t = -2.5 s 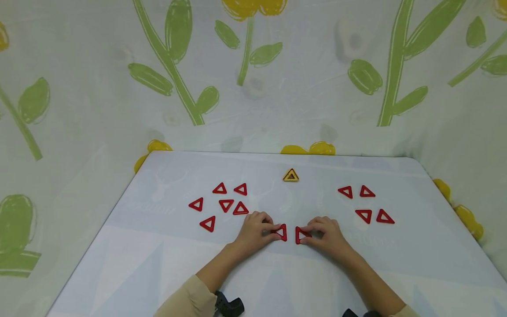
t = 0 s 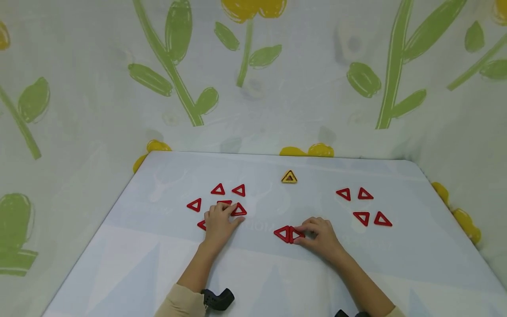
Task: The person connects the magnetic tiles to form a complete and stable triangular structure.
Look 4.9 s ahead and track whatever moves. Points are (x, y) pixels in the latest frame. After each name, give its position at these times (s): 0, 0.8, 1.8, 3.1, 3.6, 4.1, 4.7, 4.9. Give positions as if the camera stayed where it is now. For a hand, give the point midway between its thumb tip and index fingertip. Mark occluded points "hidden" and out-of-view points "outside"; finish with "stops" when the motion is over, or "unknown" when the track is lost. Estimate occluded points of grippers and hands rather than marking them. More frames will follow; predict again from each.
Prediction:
red triangular magnetic tile: (238, 210) (246, 217) (258, 223) (272, 233) stops
left hand: (239, 212) (246, 219) (255, 225) (270, 234) (270, 233) (254, 217) (226, 207) (222, 205)

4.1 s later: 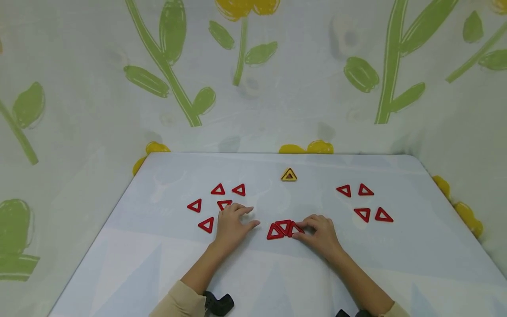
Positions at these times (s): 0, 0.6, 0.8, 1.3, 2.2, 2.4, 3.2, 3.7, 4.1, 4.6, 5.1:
red triangular magnetic tile: (224, 205) (224, 205) (224, 205) (228, 206) (242, 206) (246, 207) (253, 204) (261, 205) (267, 208) (273, 212) (276, 215)
left hand: (254, 216) (226, 207) (222, 205) (227, 206) (241, 206) (245, 207) (249, 206) (256, 206) (264, 210) (271, 213) (273, 215)

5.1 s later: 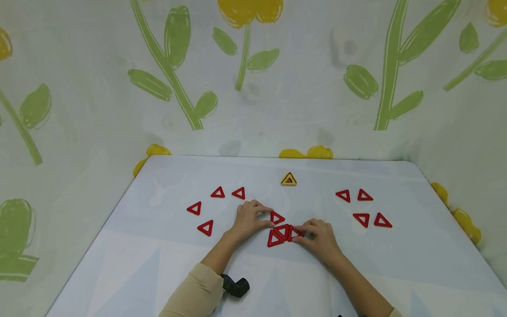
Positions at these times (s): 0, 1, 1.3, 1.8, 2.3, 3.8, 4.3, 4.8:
red triangular magnetic tile: (294, 233) (294, 229) (296, 224) (297, 223) (296, 224) (290, 227) stops
red triangular magnetic tile: (274, 239) (279, 240) (285, 240) (287, 241) (286, 241) (286, 242) (288, 243) (292, 243)
red triangular magnetic tile: (276, 218) (276, 221) (277, 222) (278, 222) (280, 222) (284, 226) (284, 228) (284, 231)
left hand: (273, 219) (273, 222) (274, 224) (275, 223) (276, 224) (283, 227) (282, 225) (282, 229)
right hand: (293, 235) (295, 231) (299, 228) (300, 226) (300, 223) (291, 232) (288, 238) (289, 241)

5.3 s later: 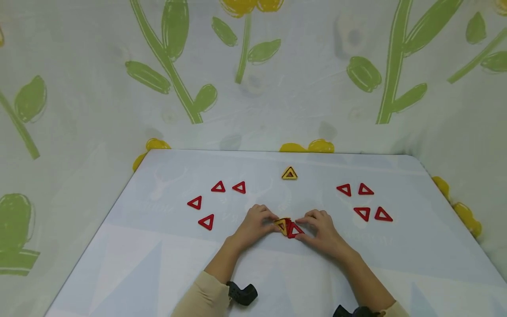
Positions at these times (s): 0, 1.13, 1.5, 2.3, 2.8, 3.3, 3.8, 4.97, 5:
red triangular magnetic tile: (286, 228) (286, 227) (286, 228) (288, 225) (288, 217) (287, 207) (288, 201) (290, 187) (290, 187)
red triangular magnetic tile: (285, 223) (285, 222) (286, 223) (287, 219) (288, 212) (286, 203) (287, 196) hidden hidden
red triangular magnetic tile: (295, 232) (297, 226) (295, 224) (291, 221) (291, 213) (290, 204) (291, 197) hidden hidden
red triangular magnetic tile: (282, 226) (283, 225) (284, 226) (287, 223) (288, 215) (287, 206) (288, 199) (290, 185) (290, 185)
left hand: (278, 226) (278, 227) (278, 226) (280, 226) (280, 218) (280, 208) (281, 201) (283, 188) (283, 188)
right hand: (295, 231) (300, 228) (298, 226) (292, 227) (292, 219) (291, 210) (292, 202) (294, 188) (294, 188)

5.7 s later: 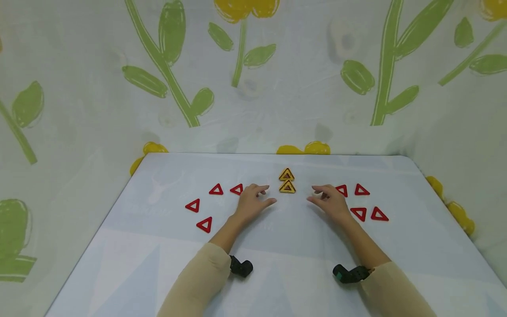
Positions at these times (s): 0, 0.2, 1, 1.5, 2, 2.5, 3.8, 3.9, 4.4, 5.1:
red triangular magnetic tile: (206, 225) (206, 225) (206, 225) (206, 225) (206, 225) (209, 226) (227, 227) (228, 227) (239, 226) (254, 226)
red triangular magnetic tile: (360, 213) (360, 213) (360, 213) (360, 213) (360, 212) (355, 216) (337, 223) (337, 223) (330, 226) (317, 228)
left hand: (271, 194) (268, 195) (239, 212) (211, 221) (203, 228) (209, 228) (226, 228) (227, 228) (239, 227) (254, 227)
right hand: (309, 193) (313, 194) (349, 205) (363, 213) (362, 215) (359, 218) (339, 224) (338, 224) (330, 227) (318, 229)

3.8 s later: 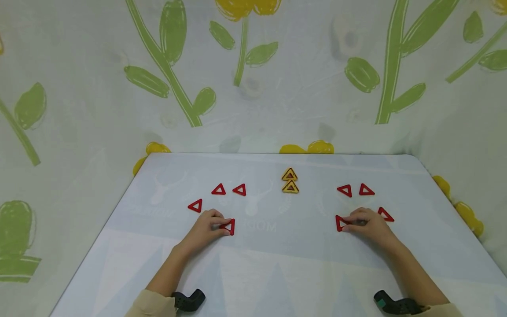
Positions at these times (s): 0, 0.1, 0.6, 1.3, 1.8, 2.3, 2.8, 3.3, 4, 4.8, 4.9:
red triangular magnetic tile: (229, 227) (230, 227) (241, 227) (256, 227) (266, 227) (273, 227) (281, 226) stops
red triangular magnetic tile: (341, 224) (341, 224) (334, 226) (321, 228) (312, 228) (306, 229) (300, 228) (296, 227) stops
left hand: (228, 228) (230, 228) (241, 227) (256, 228) (266, 228) (273, 228) (281, 228) stops
right hand: (343, 224) (342, 225) (334, 228) (321, 230) (312, 229) (306, 229) (299, 229) (296, 230) (298, 229) (332, 224) (338, 225)

